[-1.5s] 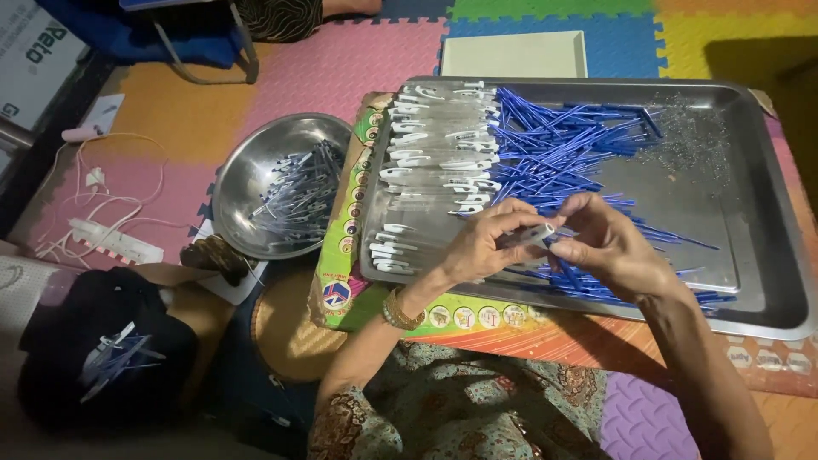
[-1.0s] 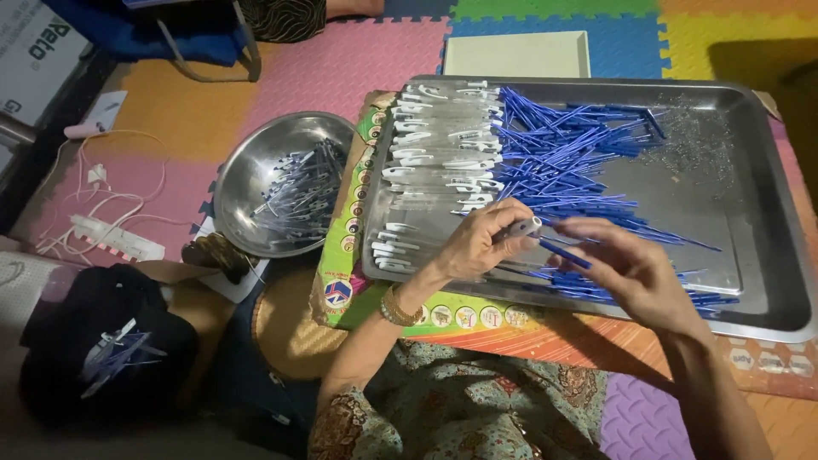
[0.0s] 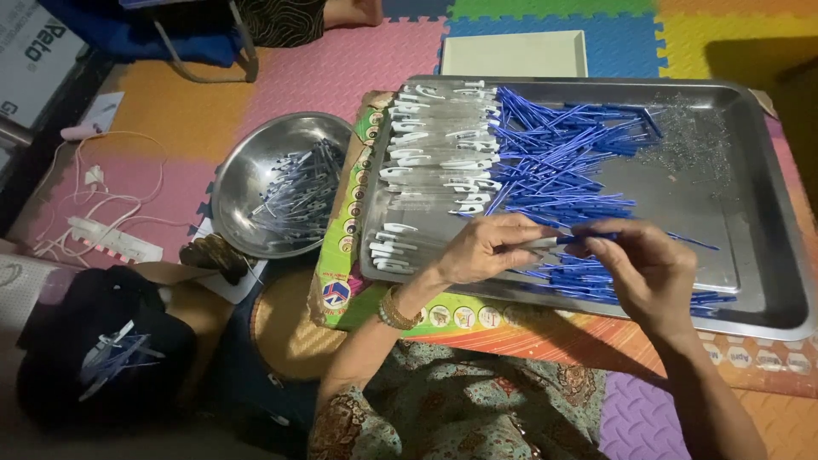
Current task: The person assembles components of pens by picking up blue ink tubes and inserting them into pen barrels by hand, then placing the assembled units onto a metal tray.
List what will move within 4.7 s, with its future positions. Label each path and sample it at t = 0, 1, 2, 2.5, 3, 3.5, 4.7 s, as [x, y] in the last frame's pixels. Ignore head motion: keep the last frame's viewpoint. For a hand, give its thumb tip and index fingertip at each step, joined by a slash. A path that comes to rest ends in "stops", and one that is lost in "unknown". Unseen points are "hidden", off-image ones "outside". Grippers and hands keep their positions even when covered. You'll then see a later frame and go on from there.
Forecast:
clear pen barrel with white clip: [527, 245] [535, 236] [549, 236] [548, 238] [558, 233] [555, 237] [548, 239]
left hand: [536, 262]/[551, 232] [542, 251]/[550, 228] [539, 241]/[553, 251] [546, 261]/[559, 250] [556, 254]/[571, 246] [558, 256]/[561, 243] [554, 254]/[547, 252]
right hand: [589, 247]/[586, 230] [573, 231]/[582, 230] [592, 226]/[588, 219] [595, 229]/[589, 230] [609, 205]/[608, 214] [586, 215]/[586, 221] [558, 227]/[562, 234]

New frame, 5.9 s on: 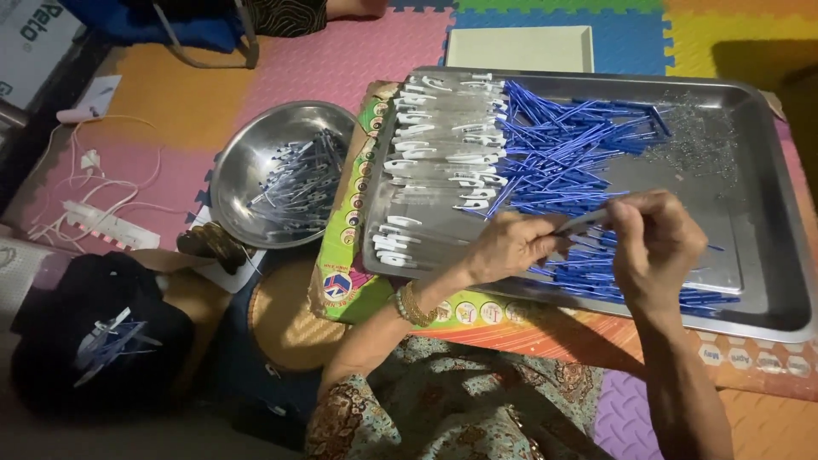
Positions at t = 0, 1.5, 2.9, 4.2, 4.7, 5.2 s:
clear pen barrel with white clip: [569, 226] [551, 240] [544, 234] [556, 233] [551, 233] [549, 234]
left hand: [561, 245]/[556, 248] [554, 241]/[574, 247] [550, 246]/[553, 233] [551, 246]/[567, 245] [551, 252]/[556, 239] [541, 257]/[544, 250]
right hand: [619, 198]/[619, 214] [610, 180]/[598, 195] [557, 223]/[565, 217] [604, 190]/[588, 180] [572, 218]/[572, 199] [579, 217]/[566, 203]

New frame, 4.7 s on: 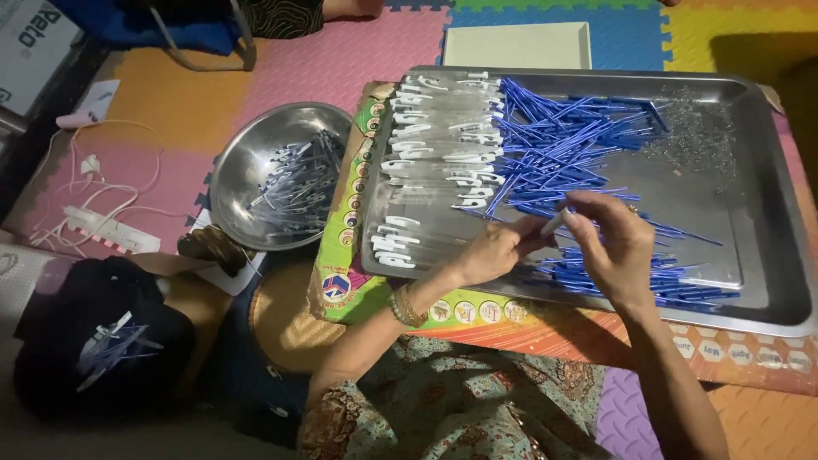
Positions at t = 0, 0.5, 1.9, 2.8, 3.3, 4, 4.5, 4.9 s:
clear pen barrel with white clip: [547, 229] [544, 229] [532, 250] [508, 239] [525, 248] [505, 245] [508, 242] [518, 244]
blue pen insert with thick end: hidden hidden hidden [654, 217] [593, 236] [626, 223] [619, 223] [590, 234]
left hand: [547, 247]/[552, 235] [537, 253]/[540, 246] [534, 255]/[543, 240] [508, 253]/[522, 226] [543, 260]/[563, 235] [528, 254]/[541, 236] [531, 252]/[546, 229] [543, 254]/[554, 228]
right hand: [567, 213]/[567, 194] [574, 212]/[560, 198] [615, 241]/[612, 254] [658, 217]/[652, 218] [617, 234]/[617, 214] [646, 221]/[628, 218] [625, 223]/[619, 221] [600, 232]/[597, 230]

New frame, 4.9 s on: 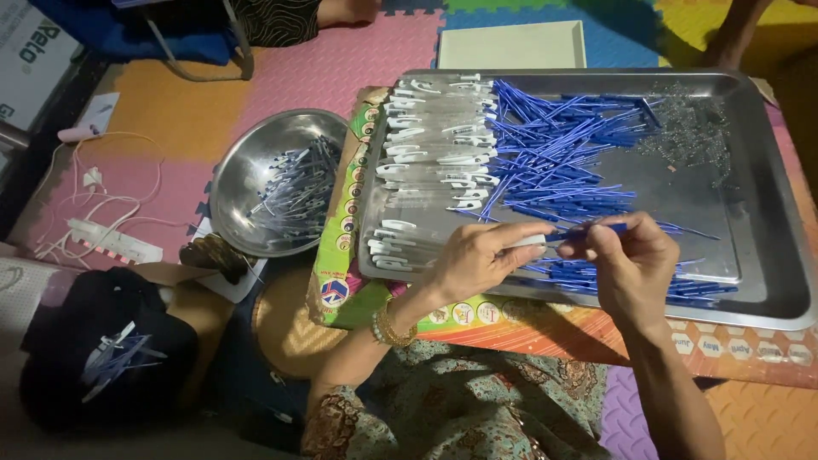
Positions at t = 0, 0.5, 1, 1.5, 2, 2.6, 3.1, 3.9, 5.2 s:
clear pen barrel with white clip: [514, 244] [518, 248] [520, 245] [519, 238] [463, 216] hidden hidden hidden hidden
blue pen insert with thick end: [585, 233] [568, 240] [562, 236] [555, 231] hidden hidden hidden hidden hidden
left hand: [539, 254]/[549, 227] [541, 260]/[555, 233] [539, 261]/[547, 234] [539, 250]/[550, 229] [476, 228]/[490, 204] [306, 186]/[270, 161] [518, 249]/[525, 245] [521, 206]/[525, 199] [499, 201]/[538, 192]
right hand: [595, 230]/[592, 229] [586, 239]/[586, 226] [566, 241]/[589, 230] [571, 237]/[563, 225] [608, 226]/[608, 202] [507, 223]/[503, 217] [542, 251]/[538, 251] [657, 171]/[661, 164] [604, 230]/[606, 218]

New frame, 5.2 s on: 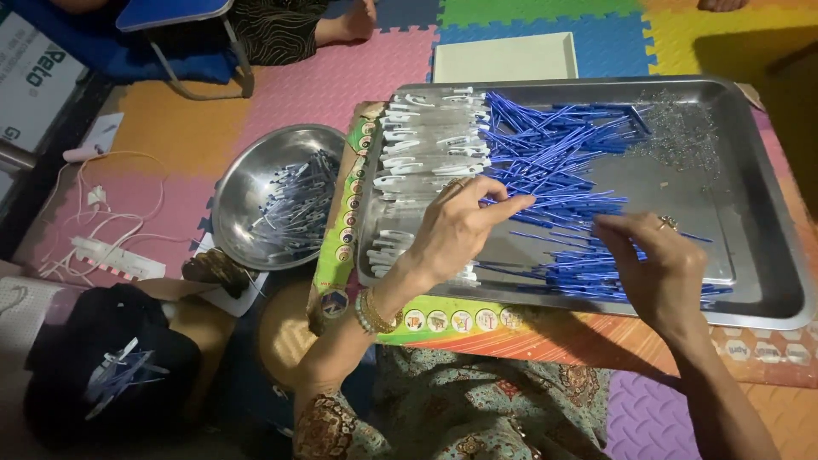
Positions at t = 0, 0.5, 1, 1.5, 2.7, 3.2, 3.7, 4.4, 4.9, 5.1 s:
thin blue ink tube: [501, 203] [501, 204] [503, 208] [500, 209] [546, 226] [629, 224] [578, 242] [606, 234] [604, 247] [613, 252]
clear pen barrel with white clip: hidden hidden hidden hidden hidden hidden hidden [435, 245] [470, 209] [494, 217]
left hand: [491, 207]/[529, 197] [482, 204]/[526, 201] [491, 206]/[529, 202] [493, 213]/[519, 200] [534, 233]/[541, 229] [549, 254]/[548, 241] [542, 251]/[545, 215] [449, 245]/[452, 233] [426, 180]/[426, 182] [445, 190]/[447, 191]
right hand: [595, 233]/[597, 221] [598, 234]/[596, 226] [577, 248]/[576, 230] [580, 245]/[579, 230] [557, 243]/[565, 208] [584, 227]/[587, 221] [550, 248]/[545, 242] [563, 240]/[560, 239] [558, 242]/[556, 242] [563, 243]/[564, 242]

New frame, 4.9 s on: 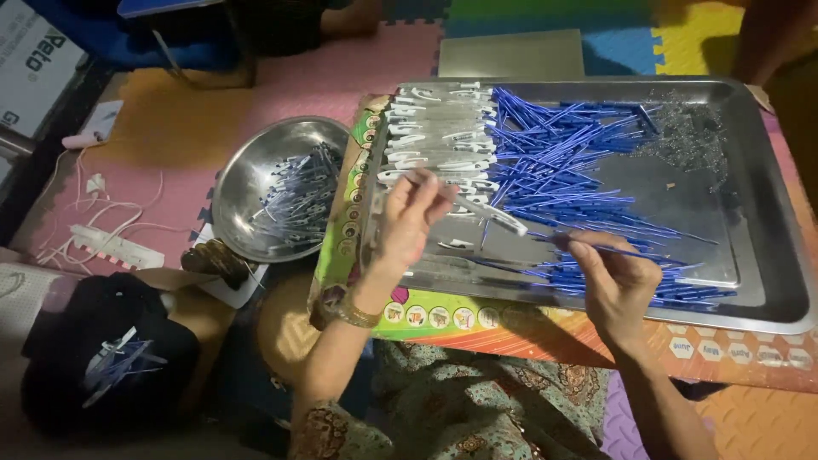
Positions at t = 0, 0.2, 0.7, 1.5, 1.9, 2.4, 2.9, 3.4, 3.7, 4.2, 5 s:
thin blue ink tube: [611, 249] [620, 255] [627, 243] hidden hidden hidden hidden hidden hidden hidden hidden
clear pen barrel with white clip: [476, 207] [500, 216] [529, 227] [515, 216] [514, 215] [520, 233] [523, 242] [523, 242] [522, 242] [516, 239] [512, 244]
blue pen insert with thick end: hidden hidden hidden hidden hidden [586, 205] [584, 216] [580, 231] [575, 233] [608, 219] [568, 229]
left hand: [433, 177]/[432, 179] [451, 188]/[453, 188] [486, 212]/[479, 207] [522, 232]/[525, 203] [521, 228]/[529, 197] [527, 243]/[545, 211] [530, 252]/[552, 221] [532, 253]/[543, 228] stops
right hand: [564, 243]/[563, 243] [570, 244]/[570, 243] [578, 239]/[574, 228] [543, 220]/[539, 213] [547, 222]/[548, 216] [601, 201]/[588, 195] [597, 213]/[585, 193] [582, 231]/[584, 221] [577, 231]/[582, 224] [622, 209]/[627, 219] [579, 224]/[586, 207]

